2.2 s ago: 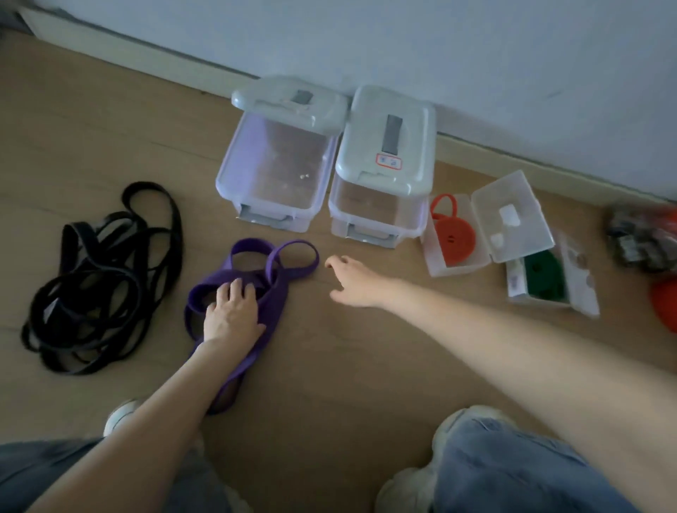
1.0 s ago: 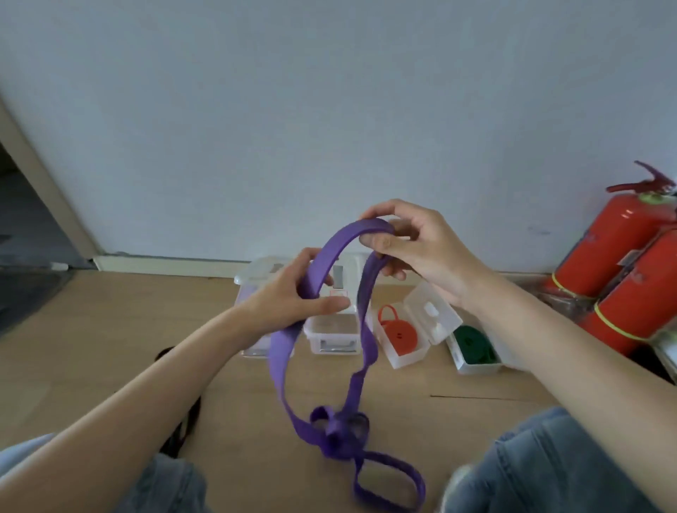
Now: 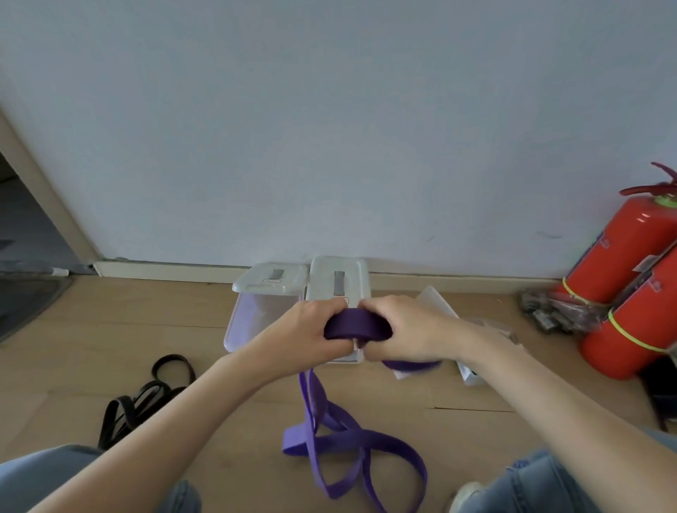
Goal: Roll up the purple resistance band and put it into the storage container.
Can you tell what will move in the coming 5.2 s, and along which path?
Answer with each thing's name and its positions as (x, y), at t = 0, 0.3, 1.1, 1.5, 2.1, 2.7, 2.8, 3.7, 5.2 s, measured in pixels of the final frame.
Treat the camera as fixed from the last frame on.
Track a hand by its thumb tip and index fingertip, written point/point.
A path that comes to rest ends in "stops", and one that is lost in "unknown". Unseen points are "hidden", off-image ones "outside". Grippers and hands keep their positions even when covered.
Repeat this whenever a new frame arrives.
purple resistance band: (317, 397) (336, 313) (321, 385) (314, 354) (346, 310) (350, 309) (342, 325) (394, 306) (415, 346)
left hand: (349, 336)/(339, 335) (335, 343)/(333, 334) (341, 358)/(340, 353) (294, 252)/(289, 256) (322, 371)/(314, 370) (337, 352)/(325, 348) (328, 366)/(318, 363) (286, 297)/(286, 302) (310, 323)/(303, 322)
right hand: (355, 351)/(356, 330) (391, 254)/(392, 246) (352, 336)/(359, 326) (392, 324)/(388, 301) (376, 291)/(375, 287) (367, 303)/(366, 299) (386, 281)/(386, 278) (390, 340)/(390, 332) (401, 261)/(398, 249)

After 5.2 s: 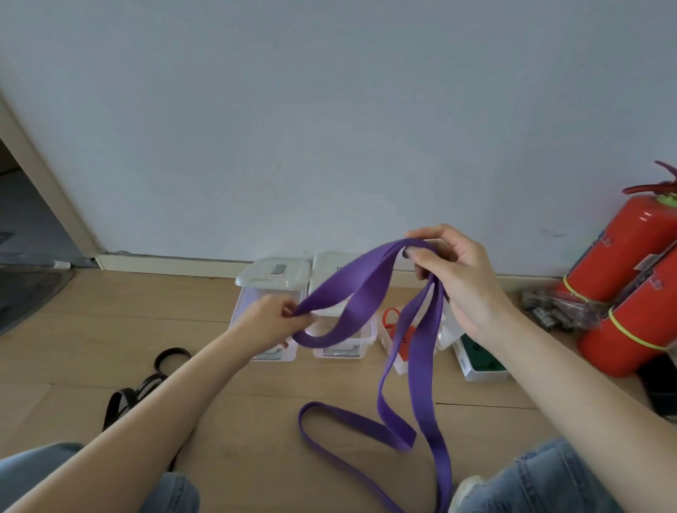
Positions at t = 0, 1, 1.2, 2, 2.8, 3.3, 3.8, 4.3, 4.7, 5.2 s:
purple resistance band: (421, 338) (412, 363) (411, 356) (373, 402) (418, 394) (392, 389) (397, 385) (369, 381) (386, 379) (358, 321)
left hand: (316, 316)/(309, 315) (387, 334)/(377, 312) (349, 326)/(345, 315) (363, 287)/(356, 290) (343, 291)/(356, 298) (343, 309)/(356, 300) (340, 293)/(353, 287) (355, 335)/(364, 313) (345, 277)/(352, 278) (349, 337)/(357, 317)
right hand: (409, 254)/(406, 242) (365, 268)/(367, 258) (412, 235)/(416, 233) (359, 300)/(335, 290) (354, 291)/(364, 286) (346, 311)/(357, 300) (350, 300)/(366, 280) (346, 324)/(340, 302) (350, 290)/(360, 273) (354, 330)/(345, 313)

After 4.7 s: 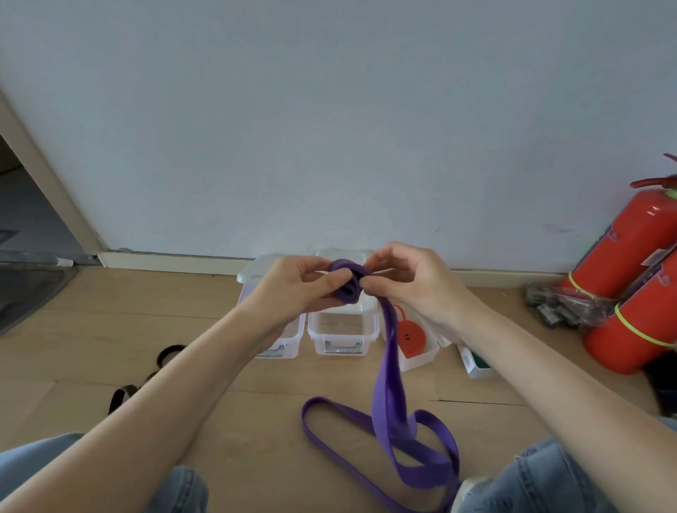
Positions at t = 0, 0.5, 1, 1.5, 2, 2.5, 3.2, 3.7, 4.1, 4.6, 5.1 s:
purple resistance band: (388, 376) (360, 317) (364, 286) (353, 279) (366, 290) (348, 249) (358, 293) (351, 288) (341, 266) (353, 279) (351, 270)
left hand: (346, 273)/(354, 274) (351, 333)/(359, 313) (347, 261)/(356, 245) (340, 276)/(342, 257) (354, 299)/(355, 259) (325, 247)/(334, 234) (352, 296)/(353, 268) (355, 299)/(353, 268) (338, 260)/(339, 246) (347, 272)/(346, 257) (341, 278)/(340, 258)
right hand: (352, 285)/(362, 269) (355, 326)/(347, 309) (352, 255)/(368, 241) (354, 279)/(371, 252) (362, 277)/(344, 260) (356, 271)/(377, 245) (358, 281)/(371, 243) (363, 276)/(369, 258) (359, 268)/(372, 251) (362, 273)/(366, 237) (367, 271)/(374, 250)

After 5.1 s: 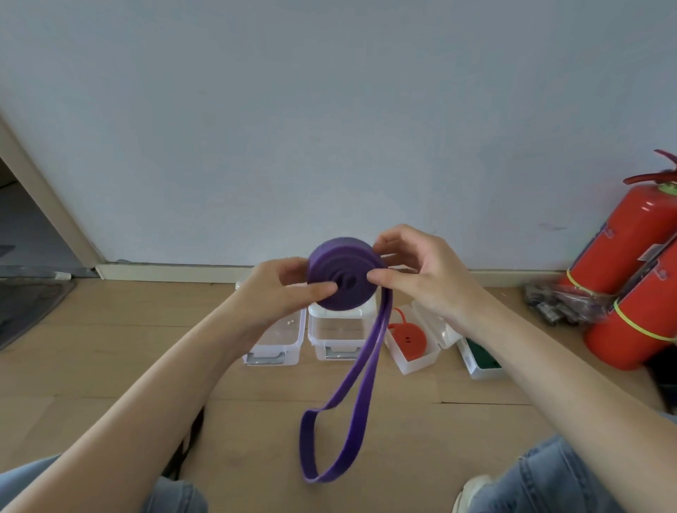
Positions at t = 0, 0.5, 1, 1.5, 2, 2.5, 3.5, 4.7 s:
purple resistance band: (347, 276) (348, 297) (345, 297) (350, 313) (340, 280) (353, 337) (350, 314) (361, 329)
left hand: (337, 285)/(336, 264) (345, 291)/(344, 278) (344, 298)/(341, 281) (348, 326)/(350, 300) (328, 275)/(340, 265) (341, 338)/(347, 312) (340, 324)/(342, 303) (342, 325)/(348, 305)
right hand: (364, 277)/(370, 255) (356, 284)/(366, 260) (352, 287)/(367, 259) (358, 312)/(361, 286) (357, 272)/(372, 260) (347, 320)/(366, 297) (357, 318)/(361, 272) (356, 308)/(355, 281)

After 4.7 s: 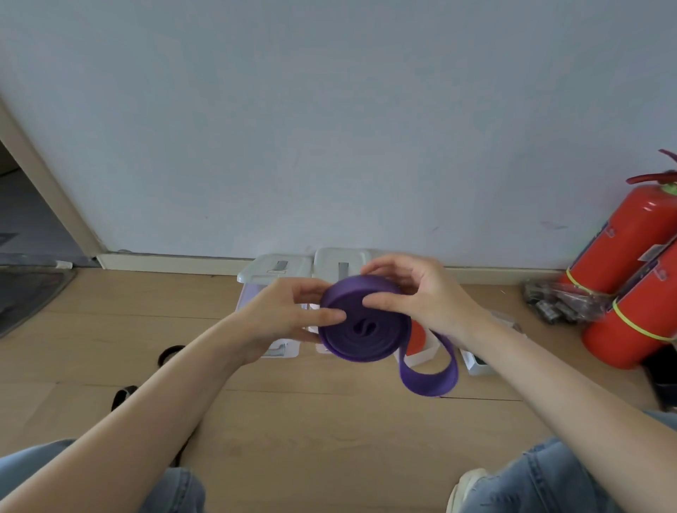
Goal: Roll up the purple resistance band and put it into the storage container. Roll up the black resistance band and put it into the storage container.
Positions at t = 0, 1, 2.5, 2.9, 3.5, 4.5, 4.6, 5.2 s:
purple resistance band: (365, 320) (367, 312) (266, 310) (265, 325) (263, 324) (267, 327) stops
black resistance band: (127, 395) (127, 395) (127, 395) (127, 395) (127, 395) (149, 365) (178, 374) (357, 324)
left hand: (346, 316)/(352, 297) (346, 300)/(351, 297) (234, 320)/(241, 299) (232, 324)/(238, 303) (232, 323)/(235, 311) (257, 419)/(247, 413) (294, 428)/(291, 423) (338, 413)/(334, 361)
right hand: (360, 299)/(359, 273) (374, 258)/(366, 261) (260, 332)/(278, 304) (265, 344)/(284, 311) (269, 328)/(274, 317) (256, 411)/(261, 408) (293, 406)/(299, 402) (333, 381)/(325, 367)

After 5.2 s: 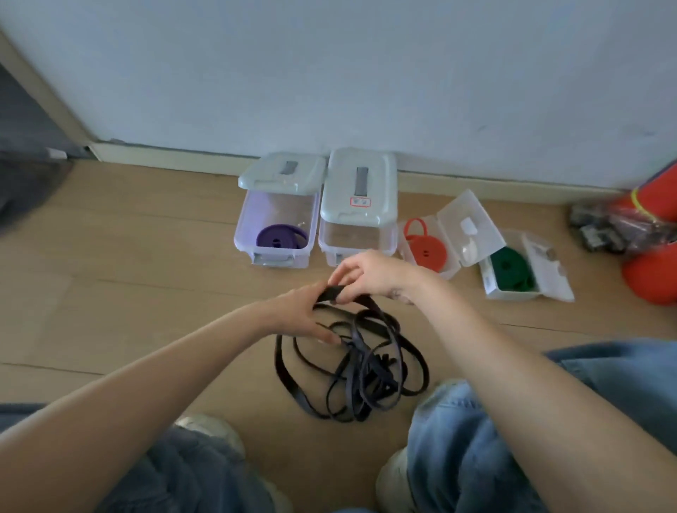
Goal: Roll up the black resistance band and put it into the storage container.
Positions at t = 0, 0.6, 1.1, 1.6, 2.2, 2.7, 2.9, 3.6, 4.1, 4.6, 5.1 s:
black resistance band: (360, 362) (366, 330) (358, 340) (327, 298) (340, 307) (354, 296) (338, 306) (336, 301) (342, 321) (341, 307) (357, 309)
left hand: (342, 338)/(343, 283) (386, 217)/(368, 223) (370, 249)/(357, 251) (347, 155)/(328, 168) (363, 247)/(352, 250) (346, 190)/(350, 193) (348, 204)/(349, 212) (362, 221)/(359, 225) (337, 249)/(316, 260) (364, 222)/(347, 234) (346, 196)/(343, 214)
right hand: (339, 306)/(331, 290) (397, 129)/(382, 121) (364, 243)/(382, 242) (444, 140)/(445, 165) (386, 169)/(402, 173) (380, 254)/(368, 196) (348, 223)/(355, 226) (355, 258)/(351, 217) (431, 166)/(422, 156) (367, 219)/(378, 223) (369, 266)/(356, 209)

